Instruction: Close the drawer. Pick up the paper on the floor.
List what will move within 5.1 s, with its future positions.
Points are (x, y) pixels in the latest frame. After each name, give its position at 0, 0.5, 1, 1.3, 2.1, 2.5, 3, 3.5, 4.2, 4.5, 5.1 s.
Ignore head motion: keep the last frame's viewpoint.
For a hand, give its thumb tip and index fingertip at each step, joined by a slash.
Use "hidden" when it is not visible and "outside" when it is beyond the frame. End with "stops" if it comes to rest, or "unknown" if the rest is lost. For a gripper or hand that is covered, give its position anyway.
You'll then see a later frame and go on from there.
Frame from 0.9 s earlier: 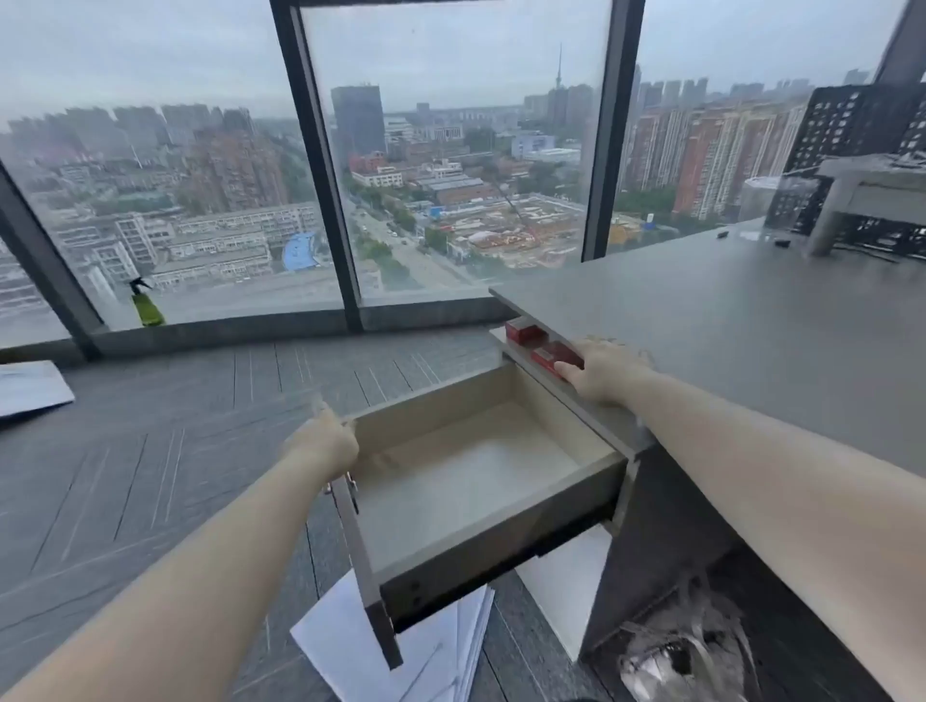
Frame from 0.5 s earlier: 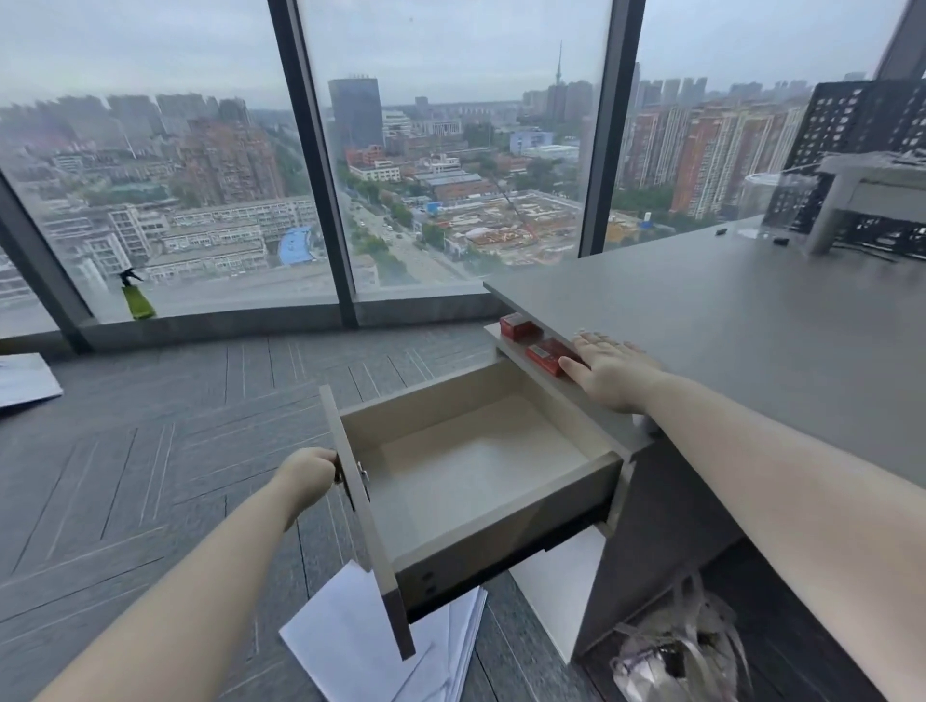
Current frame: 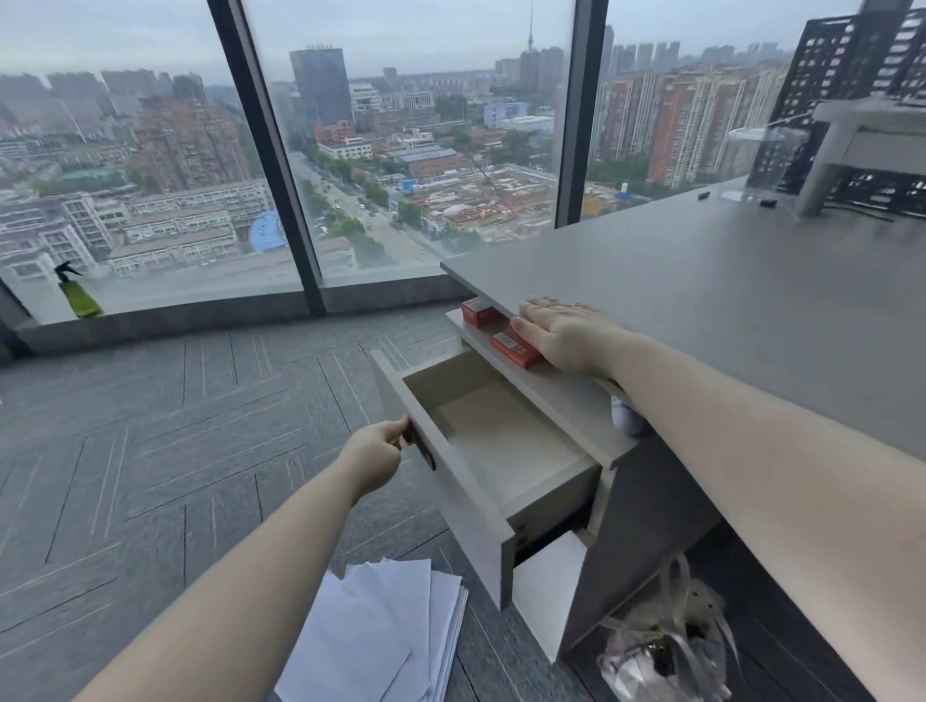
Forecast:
gray drawer with black lock: (463, 449) (510, 433) (515, 427) (518, 426) (522, 407) stops
stack of white paper: (376, 637) (376, 637) (376, 637) (376, 637) (376, 637) (376, 637) (376, 637) (369, 642) (381, 637) (385, 647) (379, 618)
left hand: (385, 453)/(409, 420) (474, 419)/(486, 382) (485, 408)/(494, 381) (479, 403)/(483, 407) (490, 393)/(485, 404) (381, 477)/(371, 464) (331, 623)/(316, 615) (331, 681)/(288, 697) (338, 674)/(322, 672) (345, 676)/(324, 670) (359, 640)/(350, 637)
right hand: (514, 319)/(520, 299) (513, 309)/(515, 292) (510, 310)/(515, 294) (509, 309)/(515, 292) (509, 324)/(515, 293) (437, 420)/(428, 396) (410, 582)/(417, 565) (420, 626)/(451, 604) (432, 605)/(466, 613) (419, 619)/(458, 616) (414, 611)/(406, 607)

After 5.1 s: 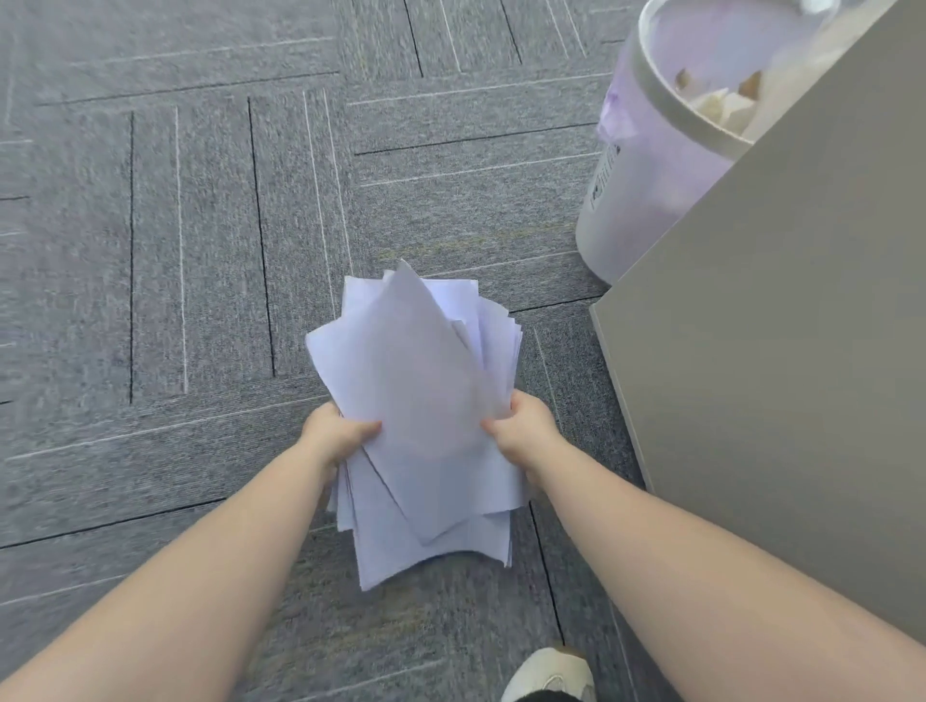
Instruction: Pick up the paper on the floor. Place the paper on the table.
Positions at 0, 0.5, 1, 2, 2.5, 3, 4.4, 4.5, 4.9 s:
left hand: (385, 425)/(371, 411) (269, 133)/(266, 128) unknown
right hand: (486, 423)/(474, 413) (517, 76)/(509, 41) unknown

